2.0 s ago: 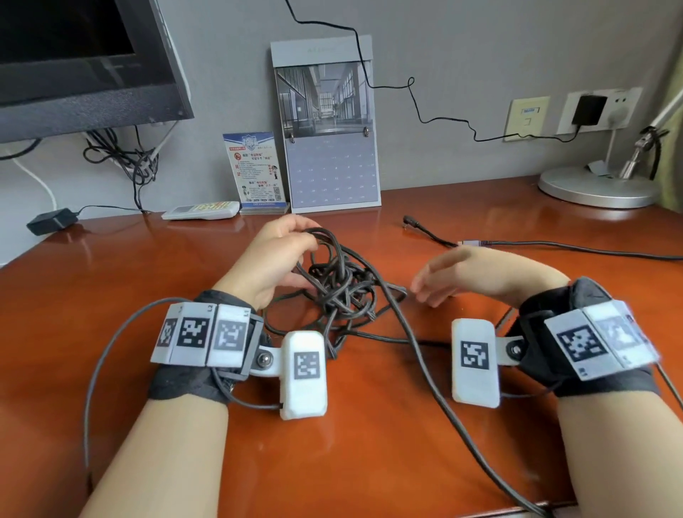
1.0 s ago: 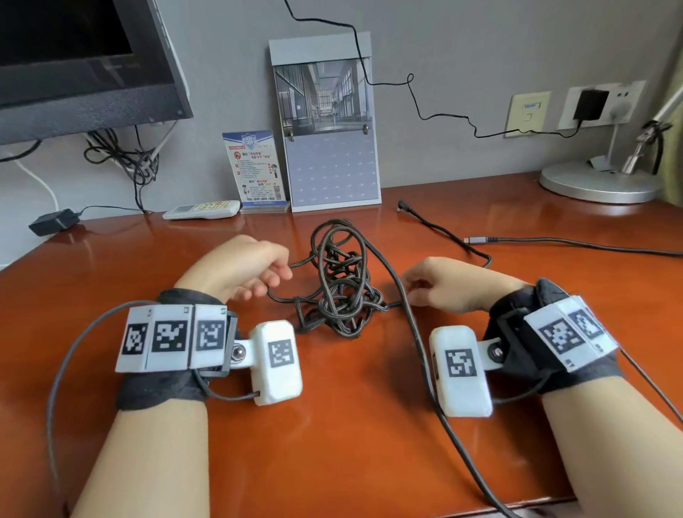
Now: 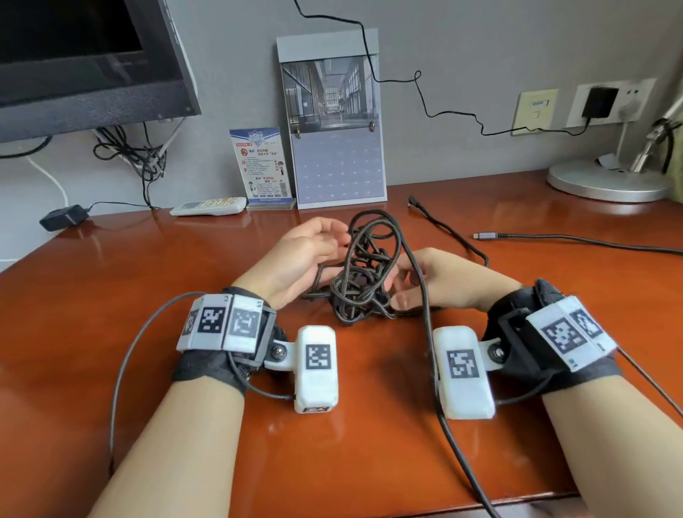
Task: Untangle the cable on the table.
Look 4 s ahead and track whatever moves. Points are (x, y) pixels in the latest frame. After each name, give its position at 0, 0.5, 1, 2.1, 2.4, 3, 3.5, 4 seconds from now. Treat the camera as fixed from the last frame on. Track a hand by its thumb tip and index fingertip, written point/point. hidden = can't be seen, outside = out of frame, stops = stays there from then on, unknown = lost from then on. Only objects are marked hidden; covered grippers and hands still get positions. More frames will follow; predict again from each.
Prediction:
tangled black cable: (363, 272) (357, 277) (367, 247) (375, 243) (375, 245) (379, 241) (350, 231) (364, 230)
left hand: (334, 246)/(348, 233) (307, 335)/(329, 294) (336, 229)/(329, 237) (336, 239)/(326, 240) (330, 234)/(320, 234) (334, 234)/(324, 235) (316, 225)/(308, 230) (329, 220)/(326, 224)
right hand: (387, 303)/(384, 291) (408, 284)/(402, 303) (398, 251)/(401, 279) (426, 278)/(412, 282) (534, 232)/(525, 246) (474, 160)/(475, 179) (343, 232)/(363, 226) (368, 214)/(374, 209)

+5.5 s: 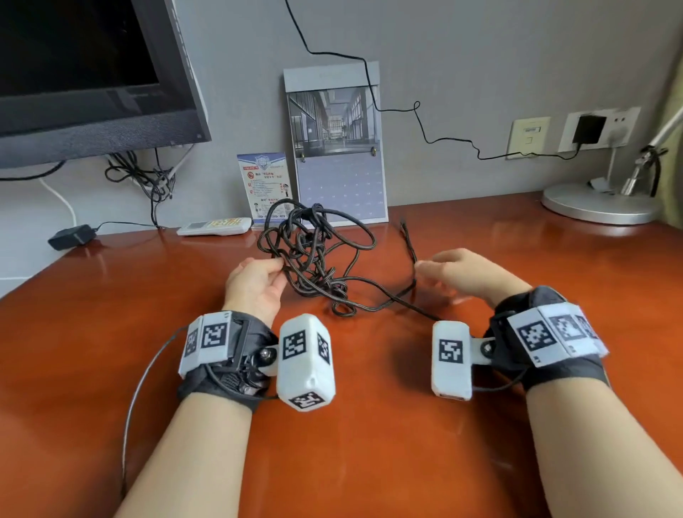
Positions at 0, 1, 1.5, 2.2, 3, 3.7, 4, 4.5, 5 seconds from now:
tangled black cable: (309, 254) (324, 264) (358, 265) (369, 270) (391, 281) (374, 293) (368, 291) (353, 279) (359, 285)
left hand: (283, 264)/(272, 253) (292, 236)/(312, 237) (321, 235)/(322, 265) (304, 229)/(318, 224) (347, 265)/(359, 237) (340, 254)/(346, 246) (344, 246)/(342, 233) (330, 237)/(325, 239) (319, 244)/(322, 242)
right hand: (412, 262)/(414, 277) (386, 283)/(404, 298) (390, 280)/(387, 282) (406, 182)/(392, 186) (385, 260)/(378, 250) (379, 213)/(370, 224) (323, 194)/(339, 216) (317, 218)/(332, 200) (334, 235)/(331, 239)

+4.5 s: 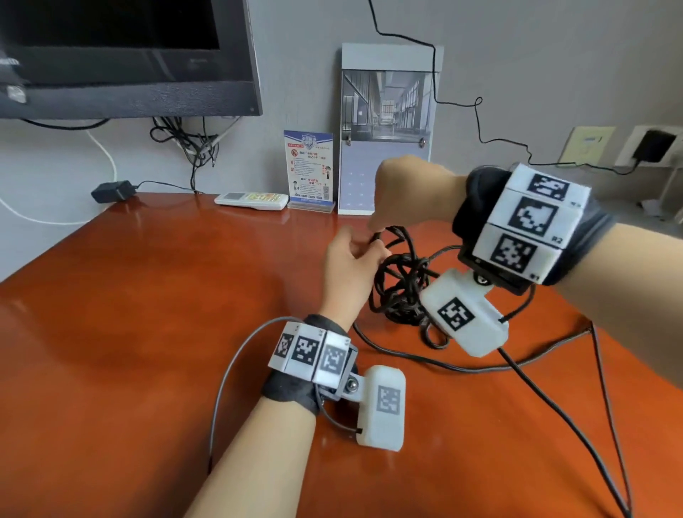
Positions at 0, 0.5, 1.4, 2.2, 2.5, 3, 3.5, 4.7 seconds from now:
tangled black cable: (401, 286) (404, 290) (419, 297) (456, 284) (442, 267) (476, 277) (469, 289) (442, 316)
left hand: (381, 239)/(377, 242) (367, 244)/(371, 243) (386, 250)/(390, 253) (386, 238)/(388, 260) (410, 184)/(384, 194) (289, 253)/(270, 265) (357, 204)/(340, 227) (471, 265)/(430, 287)
right hand: (374, 222)/(396, 209) (387, 240)/(382, 243) (419, 202)/(408, 210) (457, 211)/(445, 215) (466, 201)/(452, 209) (501, 213)/(495, 225) (474, 217)/(473, 240) (440, 242)/(441, 246)

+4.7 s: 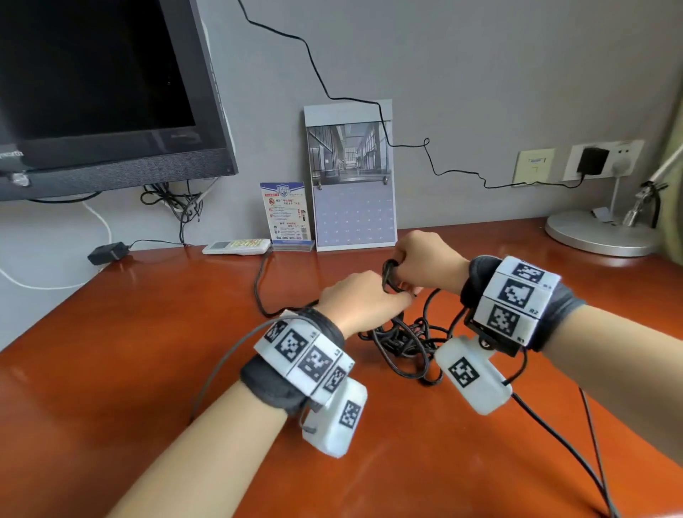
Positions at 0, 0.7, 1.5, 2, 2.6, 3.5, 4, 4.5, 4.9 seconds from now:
tangled black cable: (406, 335) (398, 348) (387, 356) (388, 360) (387, 361) (388, 357) (409, 364) (401, 355) (398, 362)
left hand: (422, 287)/(390, 311) (374, 286)/(363, 312) (348, 302)/(340, 320) (346, 306)/(340, 324) (344, 306)/(336, 324) (357, 301)/(357, 323) (373, 301)/(381, 324) (354, 270)/(357, 287) (338, 289)/(346, 302)
right hand: (399, 268)/(400, 272) (393, 265)/(423, 264) (459, 279)/(478, 270) (466, 322)/(486, 308) (429, 321)/(456, 327) (420, 248)/(404, 246) (386, 327)/(384, 330) (383, 273)/(405, 292) (387, 286)/(383, 307)

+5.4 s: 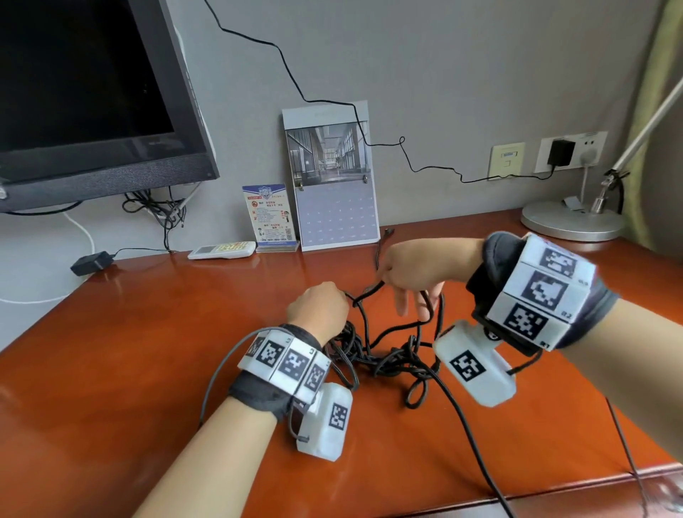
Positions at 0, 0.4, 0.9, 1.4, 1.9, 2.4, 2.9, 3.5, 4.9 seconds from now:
tangled black cable: (384, 358) (382, 360) (377, 357) (377, 354) (378, 353) (375, 355) (379, 338) (377, 315) (397, 312)
left hand: (326, 295)/(333, 301) (326, 301)/(332, 307) (320, 298)/(325, 310) (318, 300)/(324, 307) (318, 301)/(323, 306) (313, 303)/(320, 310) (319, 267)/(327, 286) (329, 288)/(340, 276) (386, 285)/(354, 294)
right hand: (395, 282)/(384, 300) (361, 263)/(387, 287) (352, 191)/(352, 232) (367, 132)/(390, 143) (420, 84)/(387, 85) (446, 173)/(445, 171) (356, 282)/(364, 274) (397, 351)/(388, 318) (470, 420)/(504, 411)

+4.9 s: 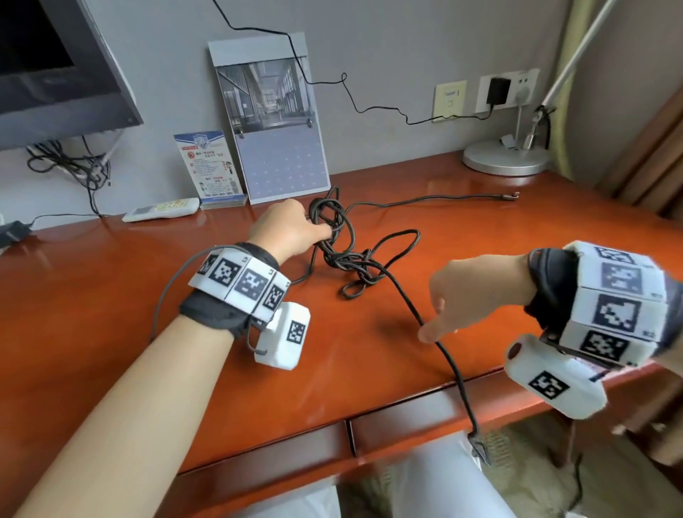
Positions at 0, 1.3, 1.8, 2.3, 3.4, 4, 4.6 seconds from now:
tangled black cable: (347, 248) (335, 190) (475, 132) (334, 228) (336, 230) (337, 232) (311, 227)
left hand: (334, 223)/(303, 234) (339, 89)/(341, 76) (491, 177)/(500, 179) outside outside outside (454, 189)/(458, 189)
right hand: (413, 331)/(443, 321) (471, 271)/(486, 283) outside/(473, 14) (455, 173)/(454, 185) (414, 127)/(398, 128) outside (502, 234)/(471, 243)

